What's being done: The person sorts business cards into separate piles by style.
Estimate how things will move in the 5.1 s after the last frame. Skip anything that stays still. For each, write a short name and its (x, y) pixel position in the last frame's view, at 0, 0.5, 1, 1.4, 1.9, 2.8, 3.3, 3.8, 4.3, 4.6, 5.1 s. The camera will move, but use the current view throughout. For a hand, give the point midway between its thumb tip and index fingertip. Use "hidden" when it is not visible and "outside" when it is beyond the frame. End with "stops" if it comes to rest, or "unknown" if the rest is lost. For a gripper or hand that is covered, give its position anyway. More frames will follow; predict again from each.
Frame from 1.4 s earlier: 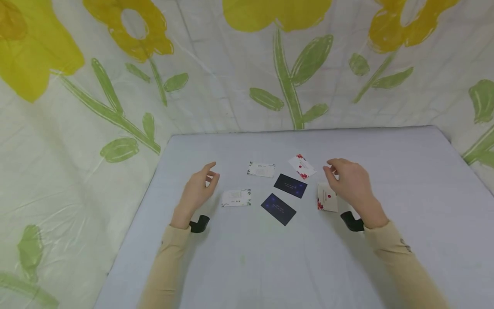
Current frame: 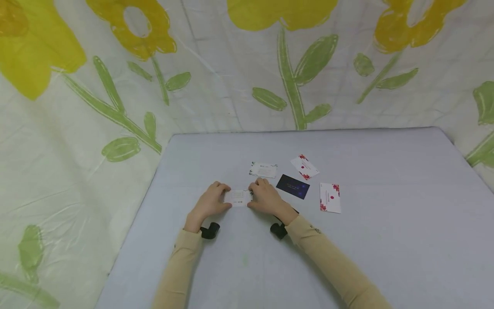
white business card with green leaves: (239, 198) (244, 191) (247, 190) (247, 191) (248, 191) (250, 192) (250, 192) (250, 192) (250, 192) (250, 192) hidden
white business card with green leaves: (263, 170) (263, 170) (263, 170) (263, 170) (263, 170) (262, 170) (263, 170) (263, 168) (253, 174) (249, 185) (247, 190)
left hand: (227, 198) (230, 185) (234, 185) (234, 185) (235, 187) (250, 167) (253, 166) (251, 164) (240, 167) (236, 180) (234, 186)
right hand: (246, 198) (251, 186) (255, 185) (256, 186) (256, 188) (270, 170) (269, 170) (269, 165) (261, 170) (257, 181) (254, 186)

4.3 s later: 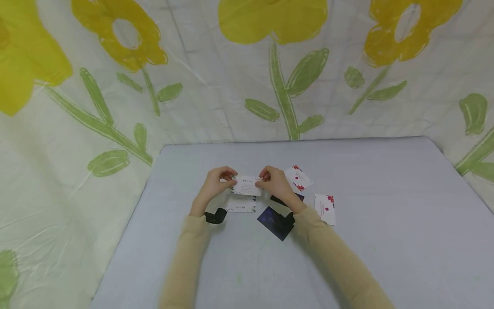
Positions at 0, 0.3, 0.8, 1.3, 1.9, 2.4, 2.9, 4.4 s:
white business card with green leaves: (247, 185) (243, 198) (241, 203) stops
dark blue business card: (286, 199) (286, 199) (286, 199) (286, 199) (286, 199) (286, 199) (292, 197) (275, 194)
left hand: (233, 178) (229, 191) (227, 198) (228, 199) (228, 199) (248, 187) (280, 189) (263, 186)
right hand: (255, 181) (251, 192) (248, 198) (248, 199) (249, 197) (280, 180) (296, 201) (284, 188)

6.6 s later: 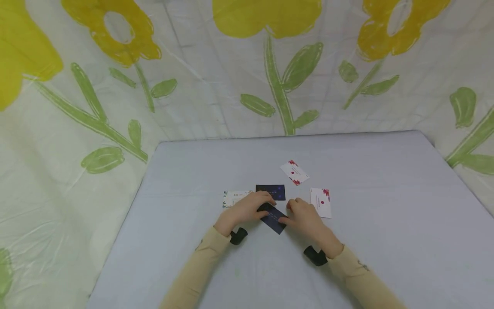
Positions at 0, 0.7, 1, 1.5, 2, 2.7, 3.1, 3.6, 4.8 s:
dark blue business card: (273, 218) (273, 218) (273, 218) (270, 216) (271, 193) (269, 191) (269, 192) (270, 192) (274, 191)
left hand: (269, 209) (267, 212) (266, 213) (262, 209) (259, 187) (259, 185) (257, 187) (258, 187) (318, 205)
right hand: (281, 216) (278, 226) (278, 223) (277, 215) (281, 188) (279, 186) (278, 188) (278, 189) (311, 194)

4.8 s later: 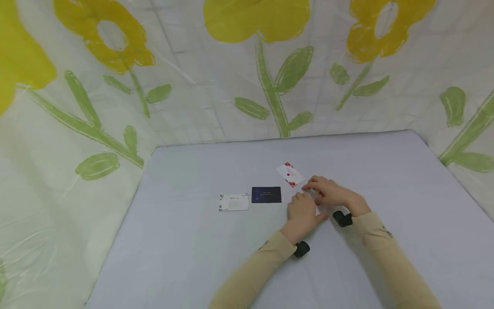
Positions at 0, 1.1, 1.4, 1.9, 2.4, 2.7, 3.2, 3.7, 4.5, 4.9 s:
white business card with red flowers: (316, 203) (316, 202) (313, 196) (307, 198) stops
left hand: (313, 207) (305, 205) (300, 191) (292, 193) (291, 196) (291, 195) (284, 178) (287, 165) (284, 172) (281, 170)
right hand: (306, 195) (318, 193) (318, 187) (311, 191) (310, 193) (310, 193) (308, 187) (294, 177) (293, 179) (294, 174)

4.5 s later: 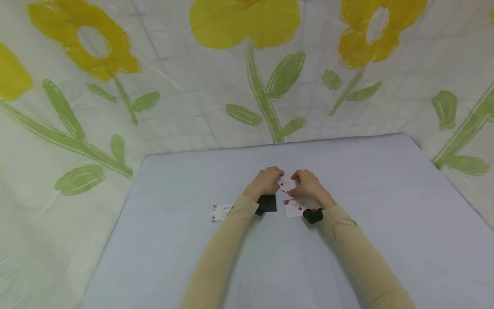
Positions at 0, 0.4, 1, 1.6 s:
white business card with red flowers: (286, 184) (283, 184) (299, 193) (301, 206)
left hand: (278, 179) (275, 177) (285, 187) (286, 201)
right hand: (288, 186) (288, 181) (305, 185) (307, 198)

